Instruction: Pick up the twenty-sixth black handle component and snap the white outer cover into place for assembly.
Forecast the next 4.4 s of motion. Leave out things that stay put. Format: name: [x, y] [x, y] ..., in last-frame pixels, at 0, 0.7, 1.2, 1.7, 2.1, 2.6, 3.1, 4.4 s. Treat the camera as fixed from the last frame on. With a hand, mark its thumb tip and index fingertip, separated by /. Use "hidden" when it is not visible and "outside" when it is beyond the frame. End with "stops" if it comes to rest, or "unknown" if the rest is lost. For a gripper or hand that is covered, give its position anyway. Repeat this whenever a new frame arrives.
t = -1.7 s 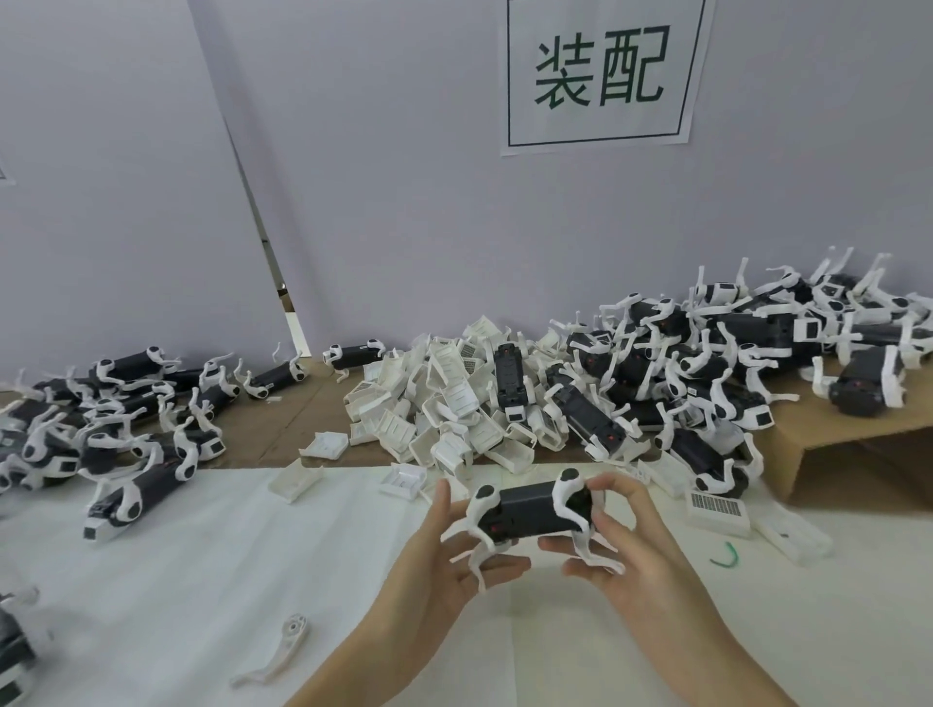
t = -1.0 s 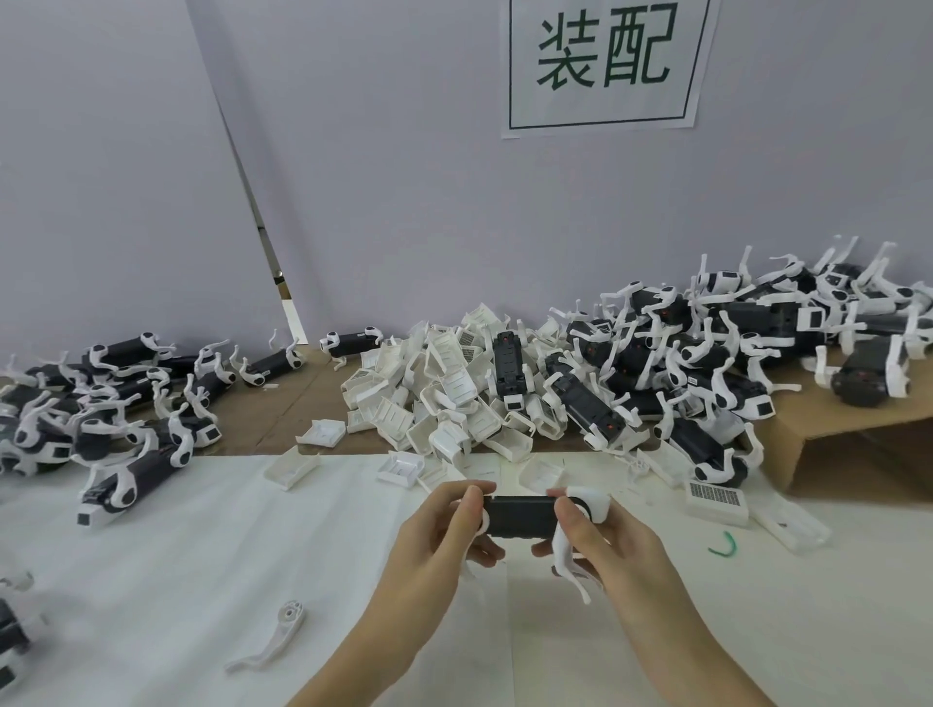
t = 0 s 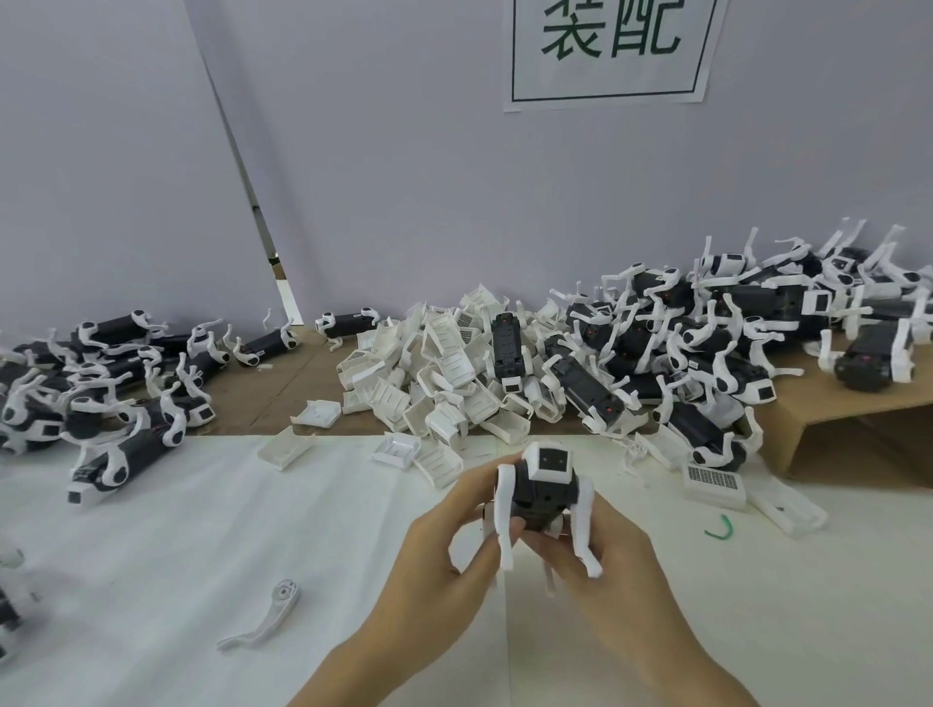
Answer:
black toy robot dog body with white legs: [542, 493] [517, 497] [503, 501] [509, 505] [493, 495] [450, 496] [459, 499] [479, 516]
white cover with grid pattern: [536, 455] [536, 455] [536, 455] [536, 455] [536, 455] [534, 466] [557, 458] [495, 508]
left hand: [508, 517]/[528, 461] [467, 453]/[487, 471] [477, 543]/[472, 441] [501, 483]/[498, 467] [464, 470]/[450, 443] [437, 459]/[418, 470] [434, 467]/[427, 470] [460, 492]/[459, 479]
right hand: [526, 538]/[533, 518] [536, 534]/[540, 488] [534, 560]/[549, 459] [557, 500]/[528, 483] [532, 506]/[529, 483] [569, 471]/[515, 438] [530, 475]/[541, 443] [476, 536]/[477, 505]

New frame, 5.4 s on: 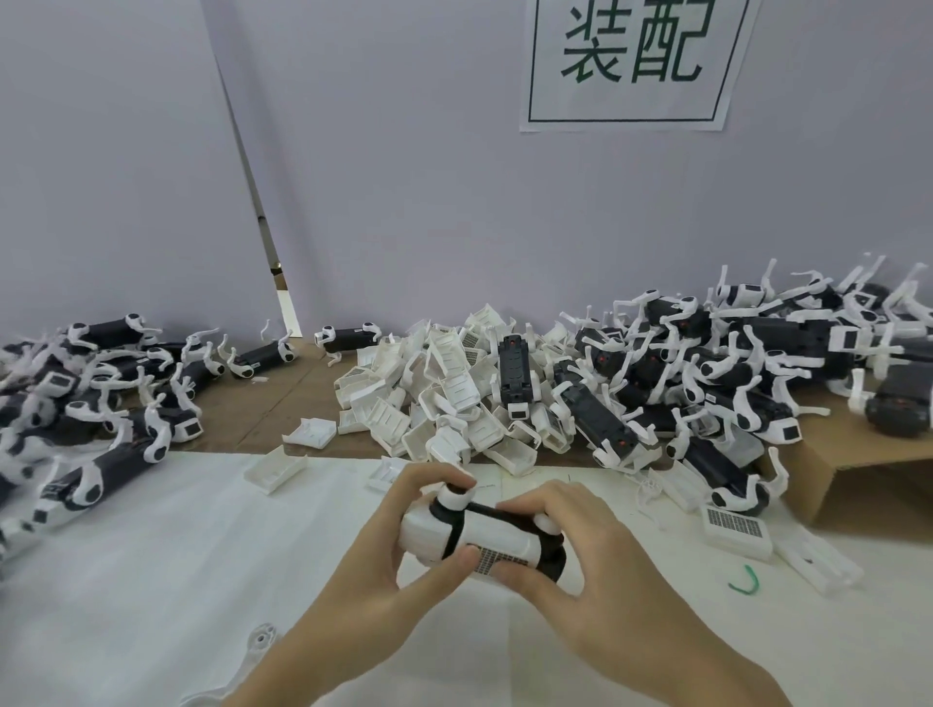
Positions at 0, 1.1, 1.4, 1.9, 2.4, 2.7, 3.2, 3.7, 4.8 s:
black toy robot dog body with white legs: [484, 534] [484, 540] [489, 541] [487, 546] [505, 556] [495, 557] [498, 562] [489, 559] [518, 535]
white cover with grid pattern: [499, 544] [494, 556] [500, 555] [495, 557] [501, 530] [496, 533] [498, 540] [487, 539] [525, 550]
left hand: [478, 549]/[459, 475] [481, 545]/[458, 479] [486, 548]/[459, 477] [478, 533]/[466, 481] [488, 543]/[489, 514] [510, 584]/[495, 525] [489, 575]/[490, 527] [488, 569]/[489, 532] [501, 542]/[469, 456]
right hand: [492, 570]/[499, 521] [495, 558]/[492, 517] [504, 551]/[505, 526] [498, 549]/[501, 539] [541, 493]/[499, 537] [499, 583]/[491, 527] [489, 589]/[502, 543] [495, 579]/[509, 548] [512, 570]/[499, 504]

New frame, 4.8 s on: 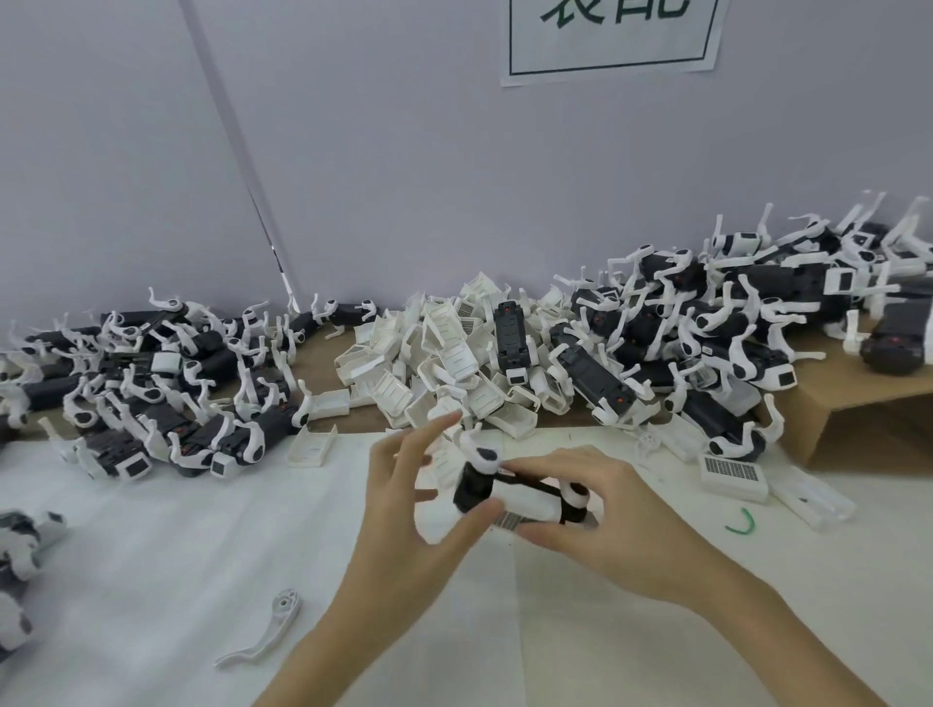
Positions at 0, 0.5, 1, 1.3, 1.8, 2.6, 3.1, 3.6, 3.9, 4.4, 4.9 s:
black toy robot dog body with white legs: [518, 493] [500, 530] [500, 531] [499, 533] [491, 533] [545, 443] [472, 519] [468, 528] [467, 530] [470, 523] [477, 529]
white cover with grid pattern: [525, 506] [501, 540] [502, 541] [503, 541] [505, 539] [565, 450] [493, 509] [482, 528] [482, 530] [491, 516] [493, 525]
left hand: [502, 500]/[466, 421] [495, 551]/[472, 515] [492, 555]/[481, 530] [494, 553]/[486, 518] [495, 565]/[490, 494] [525, 531]/[489, 438] [493, 505]/[464, 477] [433, 479]/[441, 493] [431, 481]/[439, 497] [468, 492]/[456, 484] [461, 492]/[451, 492]
right hand: [515, 526]/[498, 466] [499, 567]/[511, 522] [505, 561]/[516, 525] [502, 554]/[510, 522] [479, 551]/[487, 518] [539, 473]/[546, 433] [482, 546]/[465, 488] [452, 560]/[462, 505] [453, 558]/[463, 507] [469, 543]/[452, 488] [463, 544]/[464, 499]

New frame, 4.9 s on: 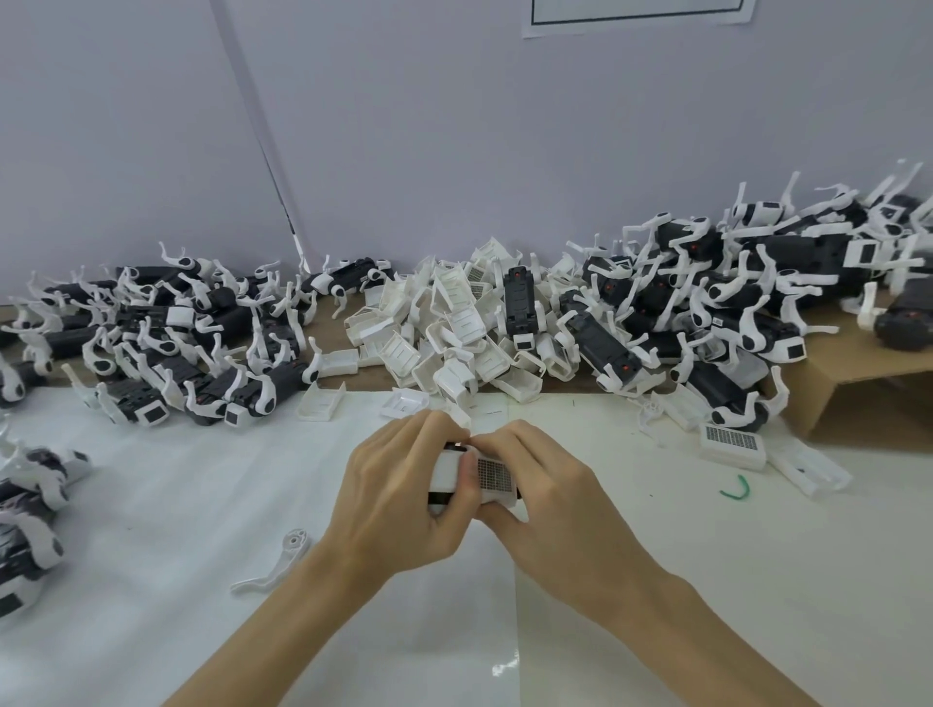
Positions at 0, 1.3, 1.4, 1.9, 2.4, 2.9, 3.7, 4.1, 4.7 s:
black toy robot dog body with white legs: [478, 478] [487, 457] [488, 458] [415, 403] [388, 392] [378, 381] [445, 419] [465, 425] [484, 454]
white cover with grid pattern: [494, 478] [503, 460] [503, 461] [561, 448] [617, 435] stops
white cover with grid pattern: [442, 417] [442, 417] [442, 417] [442, 417] [442, 417] [439, 414] [539, 473] [589, 436] [518, 427]
left hand: [464, 443]/[454, 444] [512, 512]/[471, 439] [506, 507]/[478, 431] [451, 433]/[411, 393] [365, 392]/[389, 394] [413, 403]/[366, 387] [426, 413]/[428, 396] [444, 423]/[436, 383] [461, 441]/[462, 411]
right hand: [464, 491]/[467, 451] [468, 472]/[481, 461] [477, 470]/[482, 460] [582, 440]/[609, 386] [435, 431]/[470, 407] [441, 417]/[469, 419] [544, 453]/[533, 442] [574, 417]/[559, 420] [509, 439]/[507, 405]

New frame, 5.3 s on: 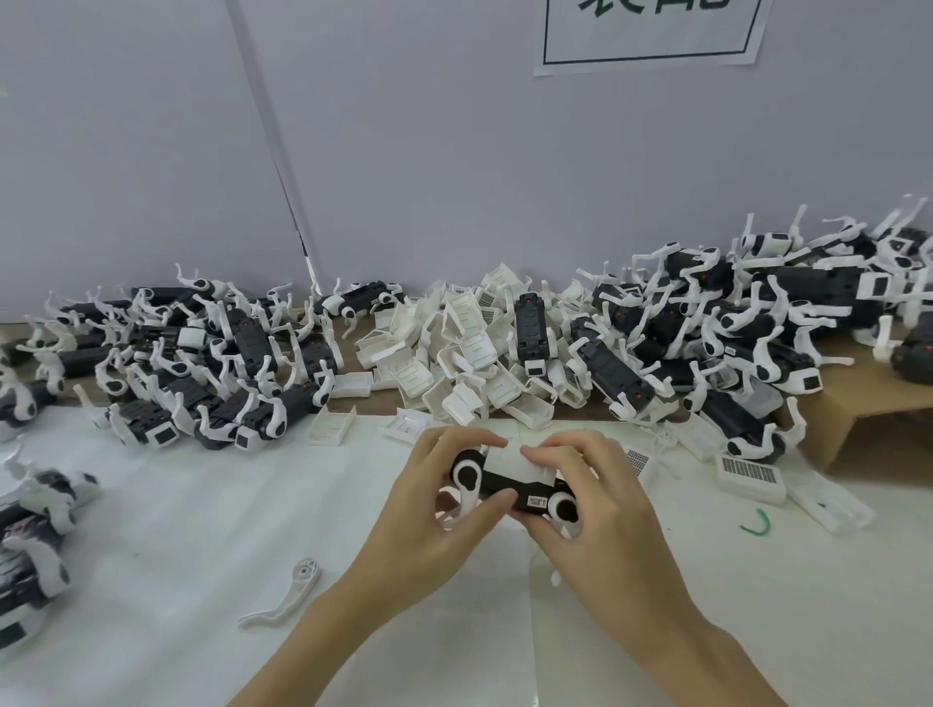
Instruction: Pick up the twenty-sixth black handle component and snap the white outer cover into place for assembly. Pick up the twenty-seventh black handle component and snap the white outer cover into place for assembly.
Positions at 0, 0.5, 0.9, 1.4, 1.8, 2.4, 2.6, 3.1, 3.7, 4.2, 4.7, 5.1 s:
black toy robot dog body with white legs: [513, 488] [515, 492] [507, 486] [508, 495] [527, 508] [515, 484] [528, 497] [538, 487] [523, 486] [500, 505] [853, 203] hidden
white cover with grid pattern: [518, 465] [518, 477] [504, 486] [516, 504] [532, 499] [528, 472] [535, 475] [553, 483] [519, 485] [500, 485] hidden hidden
left hand: [508, 492]/[503, 443] [508, 491]/[502, 452] [494, 470]/[478, 416] [503, 485]/[497, 442] [525, 523]/[517, 446] [506, 471]/[480, 418] [544, 508]/[523, 443] [508, 448]/[512, 430] [506, 511]/[507, 444] [464, 444]/[475, 487] [428, 423]/[460, 461] [336, 400]/[301, 375]
right hand: [513, 513]/[528, 456] [502, 514]/[516, 452] [522, 521]/[519, 458] [514, 494]/[514, 480] [551, 456]/[523, 474] [515, 511]/[518, 463] [534, 514]/[516, 453] [526, 502]/[530, 441] [524, 510]/[543, 426] [524, 497]/[502, 479] [770, 285]/[704, 309] [589, 416]/[552, 428]

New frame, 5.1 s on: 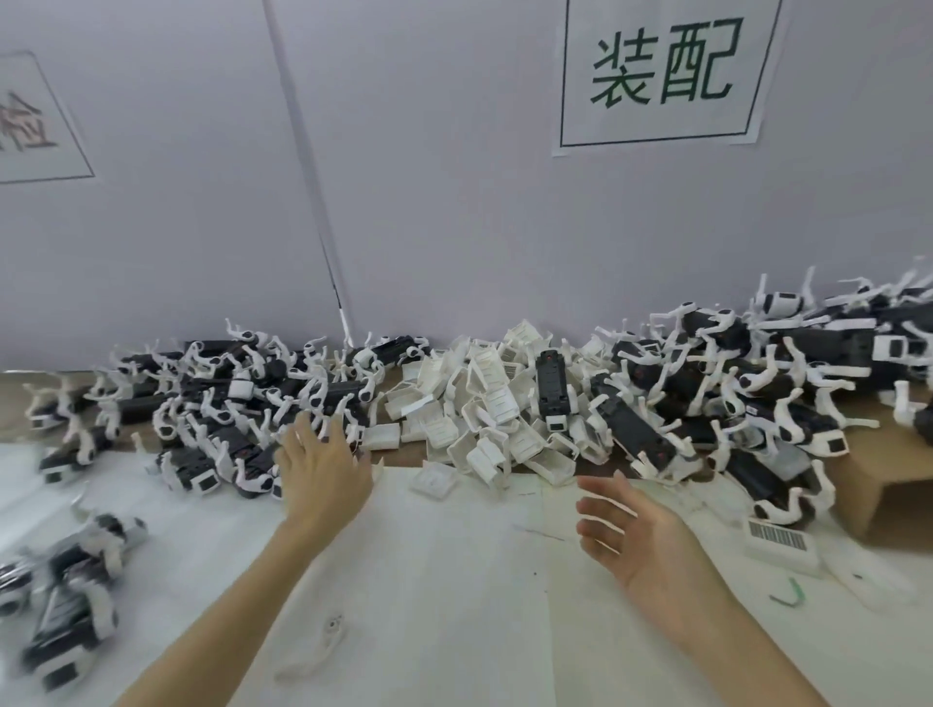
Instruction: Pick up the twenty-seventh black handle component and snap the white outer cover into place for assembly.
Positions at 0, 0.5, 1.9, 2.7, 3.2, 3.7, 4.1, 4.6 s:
black toy robot dog body with white legs: [306, 452] [374, 430] [546, 523] [539, 525] [544, 545] [553, 528] [537, 539] [533, 542]
left hand: [366, 452]/[334, 427] [383, 447]/[366, 429] [520, 558]/[508, 476] [511, 488]/[519, 486] [589, 576]/[548, 501] [473, 469]/[519, 483] [537, 574]/[510, 473] [517, 508]/[516, 531]
right hand: [608, 476]/[573, 486] [599, 489]/[571, 497] [583, 553]/[584, 479] [591, 534]/[570, 501] [552, 582]/[536, 506] [563, 545]/[558, 509] [553, 601]/[574, 497] [590, 537]/[566, 514]

